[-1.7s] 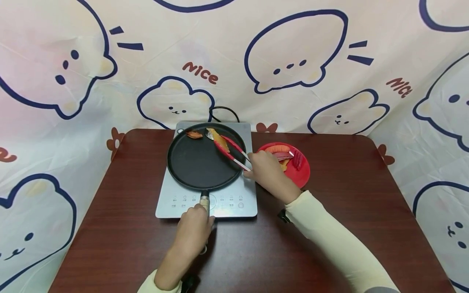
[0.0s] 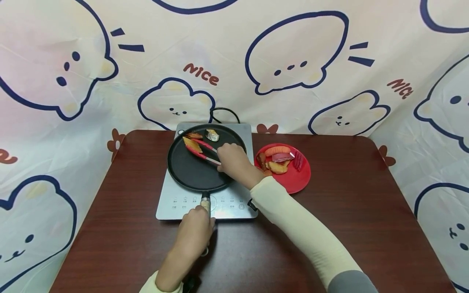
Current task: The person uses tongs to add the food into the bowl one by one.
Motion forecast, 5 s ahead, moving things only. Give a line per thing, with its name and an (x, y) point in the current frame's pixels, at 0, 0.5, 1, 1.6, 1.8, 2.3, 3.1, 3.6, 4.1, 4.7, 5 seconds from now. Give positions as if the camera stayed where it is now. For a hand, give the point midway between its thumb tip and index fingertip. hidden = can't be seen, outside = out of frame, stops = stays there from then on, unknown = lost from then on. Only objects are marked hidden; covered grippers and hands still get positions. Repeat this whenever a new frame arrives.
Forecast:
red and steel tongs: (210, 155) (205, 155) (205, 155) (205, 155) (206, 156) (227, 159) (296, 185) (311, 182) (304, 179) (306, 178) (310, 179)
right hand: (215, 163) (210, 164) (209, 164) (210, 164) (211, 165) (231, 164) (301, 192) (310, 198) (299, 196) (306, 193) (311, 194)

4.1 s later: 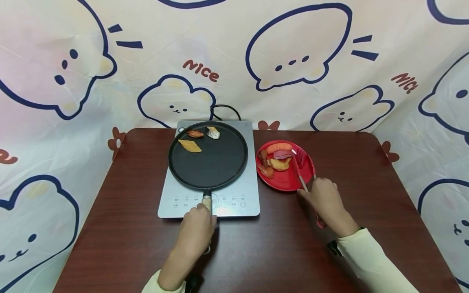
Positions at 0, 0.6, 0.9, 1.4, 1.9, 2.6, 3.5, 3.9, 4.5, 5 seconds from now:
red and steel tongs: (306, 177) (308, 176) (312, 176) (313, 187) (309, 184) (308, 182) (309, 182) (310, 180) (302, 172) (281, 164)
dark red meat slice: (301, 158) (301, 157) (302, 158) (298, 165) (297, 166) (297, 166) (298, 167) (298, 165) (285, 156) (263, 148)
right hand: (301, 194) (308, 191) (313, 192) (316, 202) (310, 199) (310, 197) (312, 194) (313, 191) (304, 183) (282, 171)

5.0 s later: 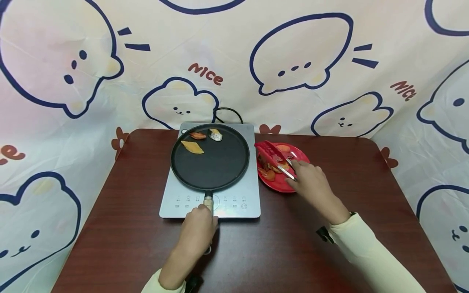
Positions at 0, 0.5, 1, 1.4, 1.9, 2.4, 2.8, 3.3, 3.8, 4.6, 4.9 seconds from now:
red and steel tongs: (283, 166) (258, 164) (241, 157) (229, 154) (227, 154) (228, 154) (242, 152) (282, 164) (303, 175) (303, 168) (304, 168)
dark red meat slice: (265, 151) (242, 151) (226, 145) (215, 144) stops
right hand: (284, 173) (260, 172) (244, 164) (233, 161) (231, 161) (232, 162) (246, 161) (284, 172) (309, 180) (309, 171) (311, 171)

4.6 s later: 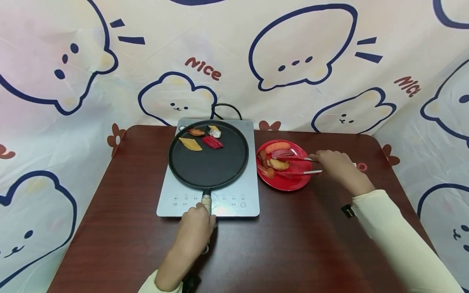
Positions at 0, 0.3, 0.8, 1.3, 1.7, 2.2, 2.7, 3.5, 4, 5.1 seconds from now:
red and steel tongs: (303, 166) (305, 167) (307, 168) (306, 169) (307, 171) (305, 165) (293, 154) (271, 145) (257, 141) (249, 135)
golden chicken wing: (279, 164) (280, 166) (283, 168) (283, 169) (283, 169) (279, 164) (267, 151) (246, 146) (236, 145) (229, 146)
right hand: (309, 169) (311, 169) (313, 171) (313, 171) (313, 172) (312, 168) (298, 155) (275, 145) (262, 140) (249, 133)

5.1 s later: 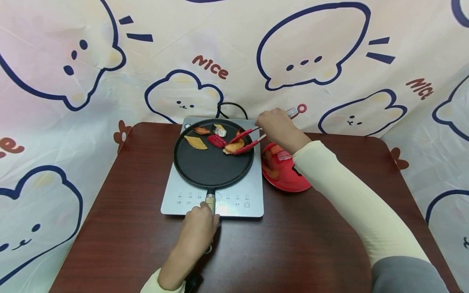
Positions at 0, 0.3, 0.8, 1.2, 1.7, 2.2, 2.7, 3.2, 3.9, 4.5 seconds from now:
red and steel tongs: (255, 135) (255, 135) (255, 133) (254, 130) (254, 129) (252, 126) (264, 123) (299, 158) (301, 179) (299, 183)
right hand: (255, 133) (256, 132) (255, 130) (255, 126) (255, 121) (253, 118) (267, 120) (304, 159) (306, 184) (302, 190)

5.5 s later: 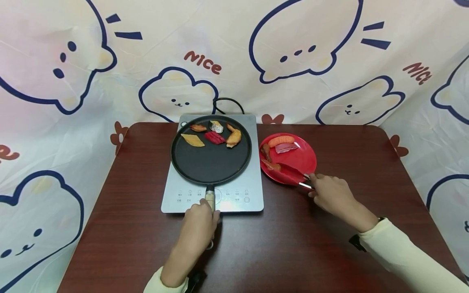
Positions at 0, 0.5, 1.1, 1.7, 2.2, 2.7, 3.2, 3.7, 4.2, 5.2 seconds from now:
red and steel tongs: (301, 179) (304, 176) (289, 162) (259, 157) (240, 157) (225, 158) (215, 157) (211, 158) (212, 160) (289, 167)
orange-brown chicken drumstick: (273, 165) (273, 161) (256, 148) (226, 146) (209, 149) (197, 151) (189, 151) stops
right hand: (306, 187) (308, 185) (293, 174) (264, 166) (246, 163) (231, 161) (222, 163) (218, 166) (217, 163) (292, 174)

